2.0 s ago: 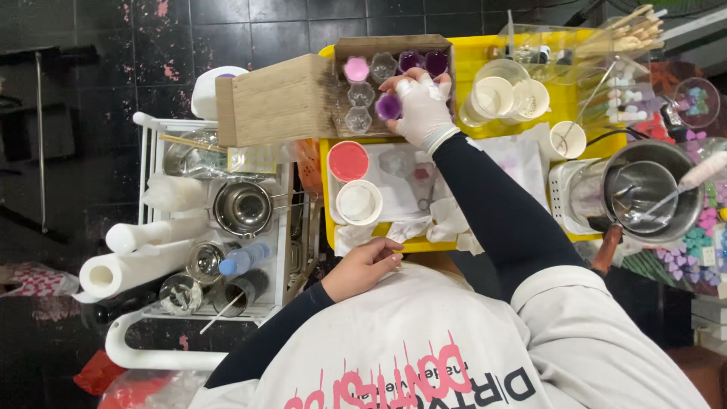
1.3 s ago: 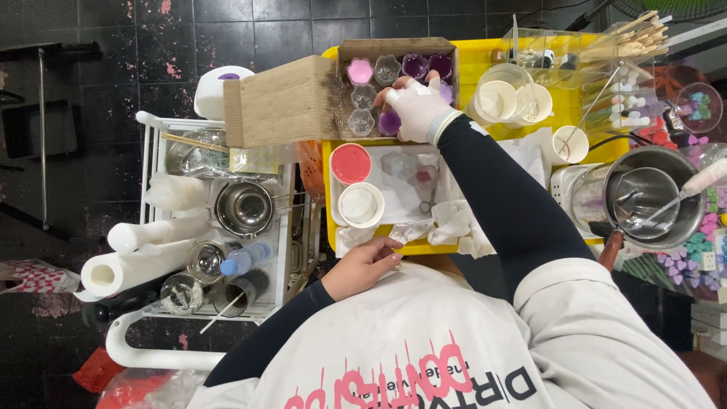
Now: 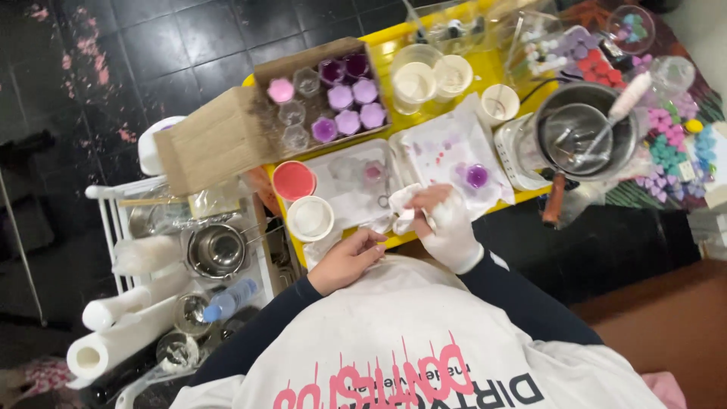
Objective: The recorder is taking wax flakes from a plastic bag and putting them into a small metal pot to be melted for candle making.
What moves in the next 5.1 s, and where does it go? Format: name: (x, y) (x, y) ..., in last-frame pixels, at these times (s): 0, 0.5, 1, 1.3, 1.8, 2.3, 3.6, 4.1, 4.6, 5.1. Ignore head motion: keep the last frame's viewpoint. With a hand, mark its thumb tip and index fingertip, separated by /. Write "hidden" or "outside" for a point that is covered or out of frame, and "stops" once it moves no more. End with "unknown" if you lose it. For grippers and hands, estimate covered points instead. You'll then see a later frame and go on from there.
purple candle in flower-shaped cup: (476, 176) (476, 176) (467, 173) (408, 139) (315, 93) (309, 94) (319, 107) stops
left hand: (381, 250)/(385, 243) (389, 245)/(395, 238) (377, 247)/(383, 238) (368, 250)/(375, 242) (361, 252)/(366, 243) (356, 248)/(360, 239) (367, 247)/(371, 237) (394, 247)/(399, 238) (452, 233)/(455, 226) (543, 207)/(540, 204)
right hand: (419, 215)/(411, 207) (469, 200)/(485, 168) (454, 185)/(475, 157) (398, 153)/(411, 119) (314, 105)/(311, 77) (317, 107)/(301, 77) (370, 140)/(358, 130) (453, 193)/(461, 165) (496, 231)/(488, 216) (664, 148)/(666, 133)

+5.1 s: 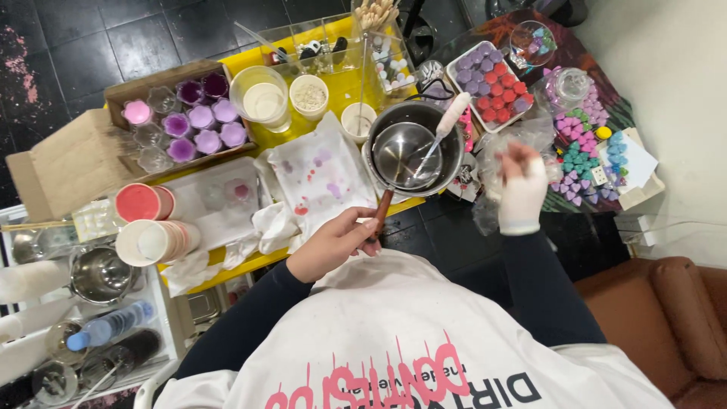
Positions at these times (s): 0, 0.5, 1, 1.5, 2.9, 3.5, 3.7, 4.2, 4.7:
metal spoon with pink wrapped handle: (440, 136) (446, 138) (454, 124) (454, 121) (429, 118) (452, 108) (459, 116) (472, 107) (403, 70)
left hand: (369, 222)/(379, 217) (366, 217)/(382, 217) (350, 190)/(364, 195) (332, 149)/(349, 161) (341, 159)/(331, 150) (345, 164)/(333, 154) (347, 170)/(330, 153) (307, 221)/(299, 199) (294, 237)/(293, 223)
right hand: (506, 159)/(508, 144) (467, 102)/(469, 78) (479, 97)/(480, 82) (483, 99)/(482, 89) (432, 100)/(436, 80) (474, 78)/(484, 75) (478, 90)/(488, 83) (523, 90)/(514, 100) (429, 43)/(437, 37)

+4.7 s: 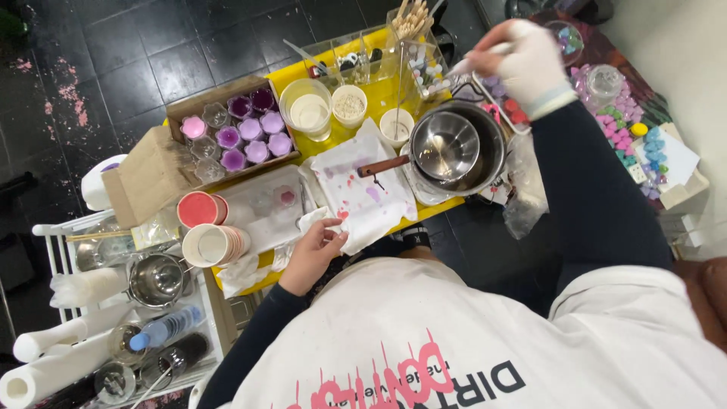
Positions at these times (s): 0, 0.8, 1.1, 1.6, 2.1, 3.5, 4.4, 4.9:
small metal pot with wooden handle: (444, 147) (444, 147) (449, 141) (452, 144) (464, 143) (548, 218) stops
metal spoon with pink wrapped handle: (452, 73) (440, 52) (449, 56) (458, 53) (500, 213) stops
plastic bag of white wax flakes: (527, 199) (527, 199) (527, 199) (527, 199) (527, 199) (527, 199) (527, 199) (532, 166)
left hand: (345, 237)/(342, 224) (374, 205)/(363, 193) (388, 175)/(362, 161) (385, 163)/(377, 159) (386, 130)/(385, 128) (421, 94)/(397, 66) (496, 210)/(495, 206) (487, 203)/(486, 201)
right hand: (479, 45)/(486, 39) (405, 84)/(399, 75) (408, 91)/(401, 81) (413, 87)/(403, 72) (456, 68)/(455, 44) (532, 220)/(526, 227) (513, 186)/(536, 186) (505, 193)/(503, 194)

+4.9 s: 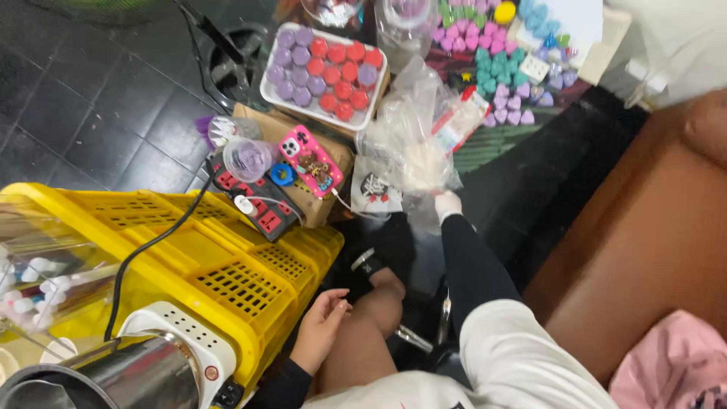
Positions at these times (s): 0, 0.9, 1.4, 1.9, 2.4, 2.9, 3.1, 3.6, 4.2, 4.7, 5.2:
plastic bag of white wax flakes: (425, 168) (449, 177) (401, 241) outside outside outside outside outside outside outside outside
left hand: (342, 303)/(347, 292) (335, 307)/(341, 295) (260, 400)/(269, 379) outside outside outside outside outside outside outside outside
right hand: (432, 192)/(432, 191) (462, 182)/(461, 172) (446, 264)/(419, 203) unknown

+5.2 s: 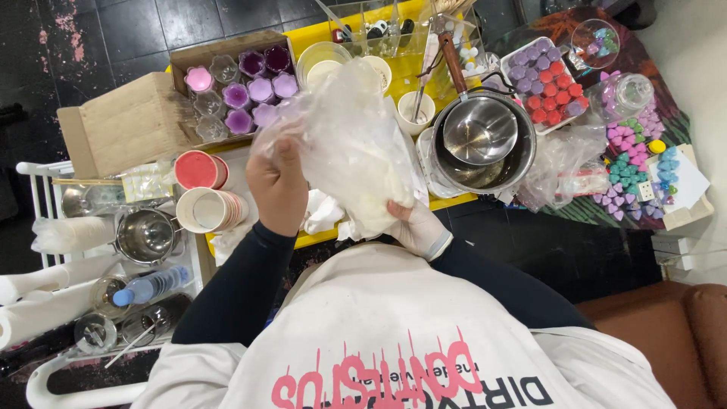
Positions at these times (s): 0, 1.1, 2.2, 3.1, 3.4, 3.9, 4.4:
plastic bag of white wax flakes: (354, 165) (363, 174) (379, 184) (368, 170) (364, 153) (365, 166) (368, 170)
left hand: (286, 137)/(304, 144) (350, 208)/(363, 208) (355, 178)/(362, 150) (331, 175)/(371, 172) (341, 149)/(340, 138) (344, 169)/(331, 151) (313, 201)/(329, 202)
right hand: (389, 199)/(376, 180) (383, 192)/(378, 146) (404, 145)/(401, 143) (431, 139)/(428, 130) (420, 204)/(421, 225) (394, 222)/(381, 225) (428, 182)/(419, 176)

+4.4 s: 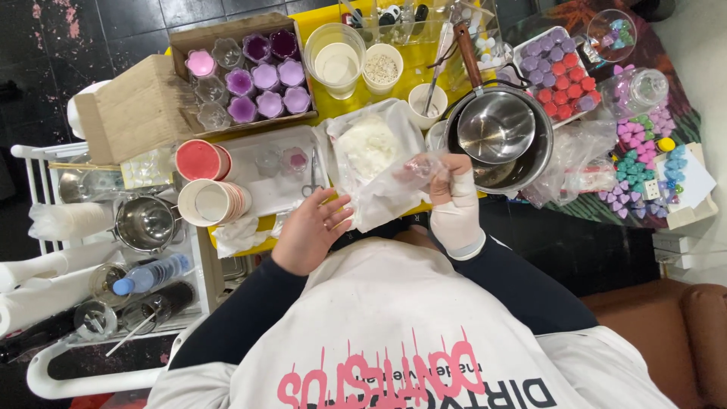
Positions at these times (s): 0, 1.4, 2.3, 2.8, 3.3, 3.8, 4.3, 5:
plastic bag of white wax flakes: (377, 161) (380, 157) (382, 157) (362, 170) (360, 174) (359, 170) (363, 151) (368, 147)
left hand: (317, 192)/(334, 193) (479, 124)/(504, 110) (403, 172)/(383, 173) (341, 204)/(334, 195) (341, 224)/(356, 183) (355, 210)/(368, 170) (360, 193)/(352, 164) (371, 182)/(360, 155)
right hand: (439, 175)/(429, 168) (390, 226)/(387, 221) (391, 224)/(378, 198) (386, 222)/(381, 202) (395, 248)/(384, 236) (485, 135)/(492, 131) (449, 2)/(428, 8) (432, 35)/(422, 29)

